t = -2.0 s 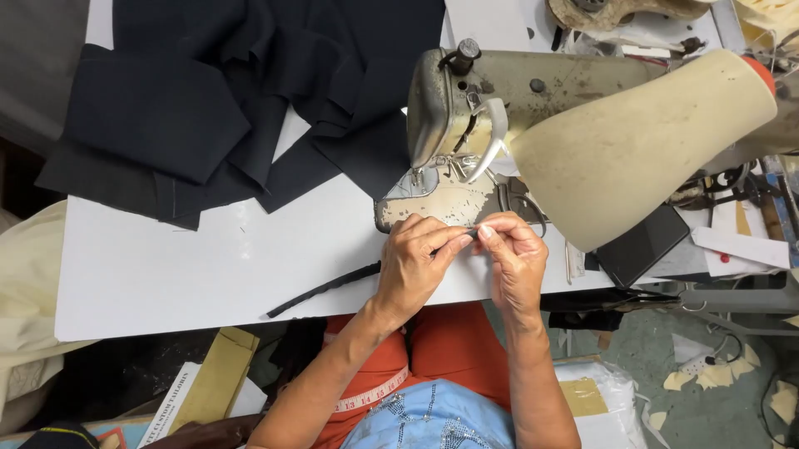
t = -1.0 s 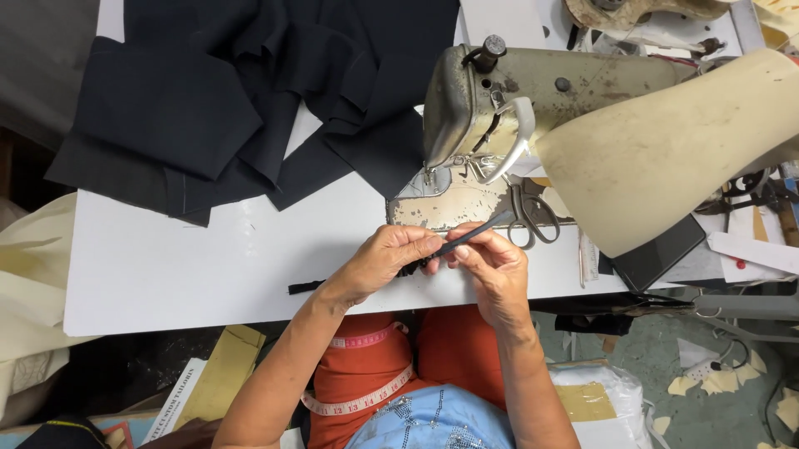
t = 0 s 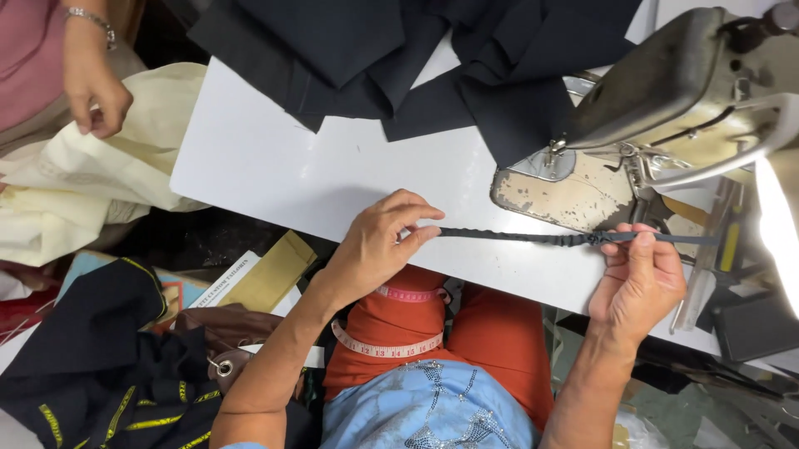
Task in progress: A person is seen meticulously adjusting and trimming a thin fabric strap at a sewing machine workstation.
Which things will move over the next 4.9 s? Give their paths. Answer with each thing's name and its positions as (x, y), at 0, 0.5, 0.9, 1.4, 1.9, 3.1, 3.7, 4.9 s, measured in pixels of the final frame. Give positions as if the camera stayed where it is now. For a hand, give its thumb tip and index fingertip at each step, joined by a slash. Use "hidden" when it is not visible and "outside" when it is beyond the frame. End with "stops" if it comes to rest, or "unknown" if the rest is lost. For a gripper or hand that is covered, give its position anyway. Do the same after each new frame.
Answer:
thin dark fabric strap: (568, 239) (585, 251) (591, 255) (594, 259) (591, 256) (597, 273) (606, 264) (590, 271)
left hand: (433, 232)/(442, 220) (460, 255)/(457, 244) (460, 253)/(477, 246) (461, 251)/(476, 256) (464, 252)/(478, 249) (492, 265)/(492, 279) (505, 261)/(506, 268) (454, 278)/(444, 279)
right hand: (645, 232)/(635, 240) (671, 246)/(666, 244) (672, 254)/(676, 247) (672, 253)/(676, 248) (670, 254)/(673, 246) (678, 261)/(681, 251) (695, 254)/(698, 243) (694, 261)/(687, 267)

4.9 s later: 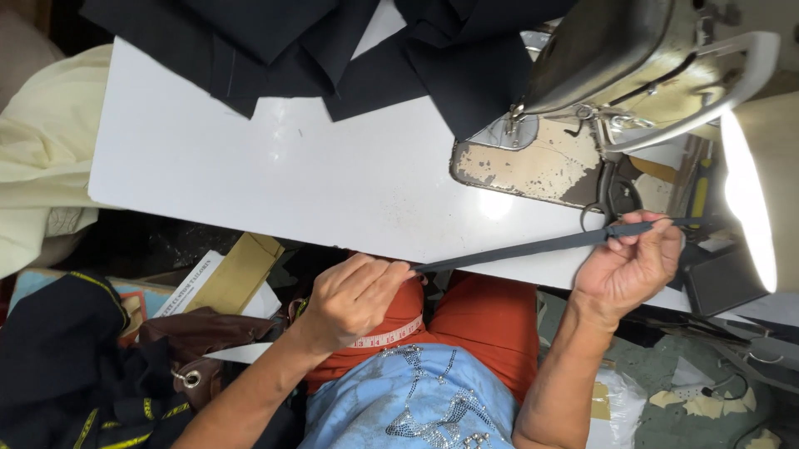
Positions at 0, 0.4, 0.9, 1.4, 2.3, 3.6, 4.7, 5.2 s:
thin dark fabric strap: (556, 243) (531, 228) (548, 232) (551, 237) (558, 247) (562, 248) (567, 244) (572, 246)
left hand: (410, 268)/(400, 269) (399, 257)/(399, 260) (413, 249)/(414, 241) (417, 249)/(422, 250) (415, 245)/(438, 240) (435, 254)/(444, 268) (443, 250)/(462, 245) (457, 254)/(461, 243)
right hand: (663, 220)/(656, 228) (645, 212)/(637, 206) (662, 211)/(649, 208) (665, 211)/(657, 207) (672, 211)/(661, 209) (683, 222)/(679, 214) stops

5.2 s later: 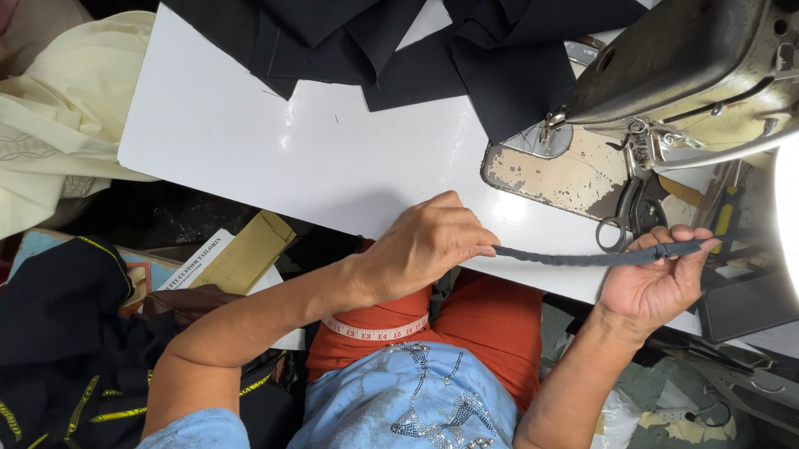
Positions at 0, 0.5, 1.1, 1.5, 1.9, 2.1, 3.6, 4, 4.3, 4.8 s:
thin dark fabric strap: (599, 259) (605, 268) (565, 251) (558, 233) (568, 239) (570, 241) (578, 255) stops
left hand: (488, 256)/(494, 246) (469, 261)/(443, 291) (410, 257)/(413, 259) (408, 250)/(409, 258) (425, 245)/(434, 236) (428, 243)/(436, 239) (432, 253)/(456, 249) (430, 252)/(450, 252) (434, 248)/(453, 251) (443, 259)/(452, 256)
right hand: (710, 243)/(707, 236) (731, 256)/(721, 258) (708, 242)/(687, 236) (647, 228)/(641, 219) (676, 233)/(668, 234) (683, 236)/(680, 234) stops

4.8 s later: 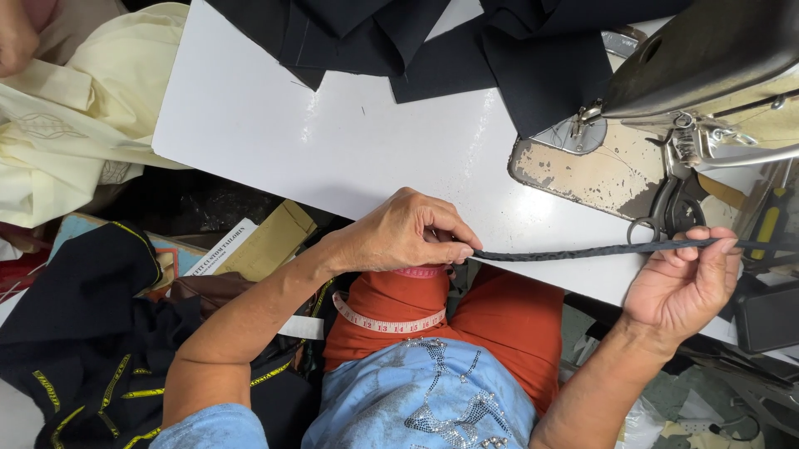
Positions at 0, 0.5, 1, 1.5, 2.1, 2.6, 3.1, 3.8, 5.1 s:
thin dark fabric strap: (609, 251) (610, 254) (614, 264) (619, 248) (623, 265) (592, 251) (573, 209) (555, 192) (547, 160)
large metal tailor's scissors: (672, 197) (672, 197) (672, 197) (672, 197) (672, 197) (672, 197) (672, 197) (682, 230) (650, 266)
left hand: (470, 254)/(479, 251) (469, 247)/(478, 255) (487, 243)/(492, 252) (495, 240)/(502, 231) (490, 264)/(495, 274) (418, 262)/(420, 261) (408, 227)/(411, 219) (405, 220)/(408, 214) (428, 181)/(429, 180)
right hand: (729, 240)/(719, 235) (730, 245)/(722, 239) (734, 252)/(730, 242) (742, 251)/(733, 241) (751, 252)/(735, 255) (734, 240)/(721, 243) (676, 229)/(664, 218) (678, 257)/(687, 239) (629, 335)/(637, 333)

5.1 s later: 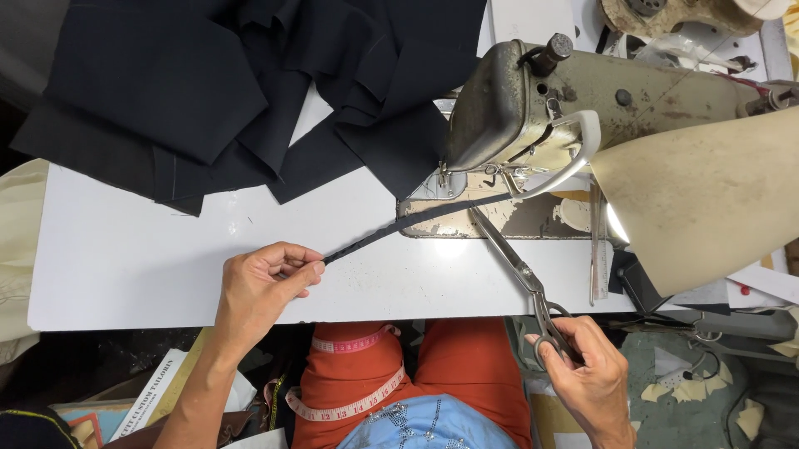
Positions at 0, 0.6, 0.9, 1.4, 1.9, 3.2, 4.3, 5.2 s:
thin dark fabric strap: (418, 217) (416, 216) (415, 216) (416, 223) (416, 250) (493, 241) (504, 248) (510, 256)
large metal tailor's scissors: (528, 279) (522, 271) (515, 269) (545, 263) (605, 268) stops
left hand: (322, 267)/(324, 264) (322, 268)/(325, 266) (322, 269)/(325, 265) (316, 279)/(318, 272) (303, 319)/(308, 312) (383, 293)/(395, 295) (400, 293)/(416, 288) (410, 301)/(424, 284)
right hand: (544, 339)/(549, 336) (538, 330)/(543, 322) (533, 329)/(535, 322) (556, 322)/(559, 307) (509, 294)/(495, 282) (555, 203)/(539, 206) (569, 207)/(553, 205) (575, 209)/(567, 200)

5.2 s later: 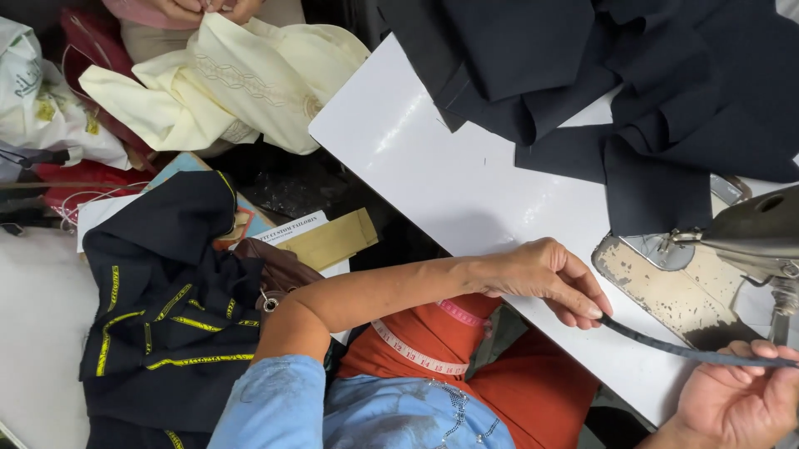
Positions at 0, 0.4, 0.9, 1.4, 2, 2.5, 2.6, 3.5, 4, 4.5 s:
thin dark fabric strap: (699, 355) (698, 338) (690, 337) (701, 346) (697, 339) (673, 316) (671, 320) (683, 322) (704, 348) (705, 348)
left hand: (596, 316)/(610, 313) (603, 301)/(607, 291) (595, 299)/(597, 300) (613, 313)/(618, 304) (583, 302)/(578, 298) (518, 264)/(521, 258) (554, 278)/(569, 252) (586, 294)/(601, 281) (593, 328)/(608, 315) (588, 314)/(605, 309)
right hand: (794, 370)/(791, 356) (795, 374)/(784, 361) (771, 400)/(778, 363) (791, 377)/(787, 369) (794, 369)/(764, 365) outside/(796, 358) outside/(791, 357) (784, 350)/(763, 336) (796, 362)/(776, 344) outside/(788, 348)

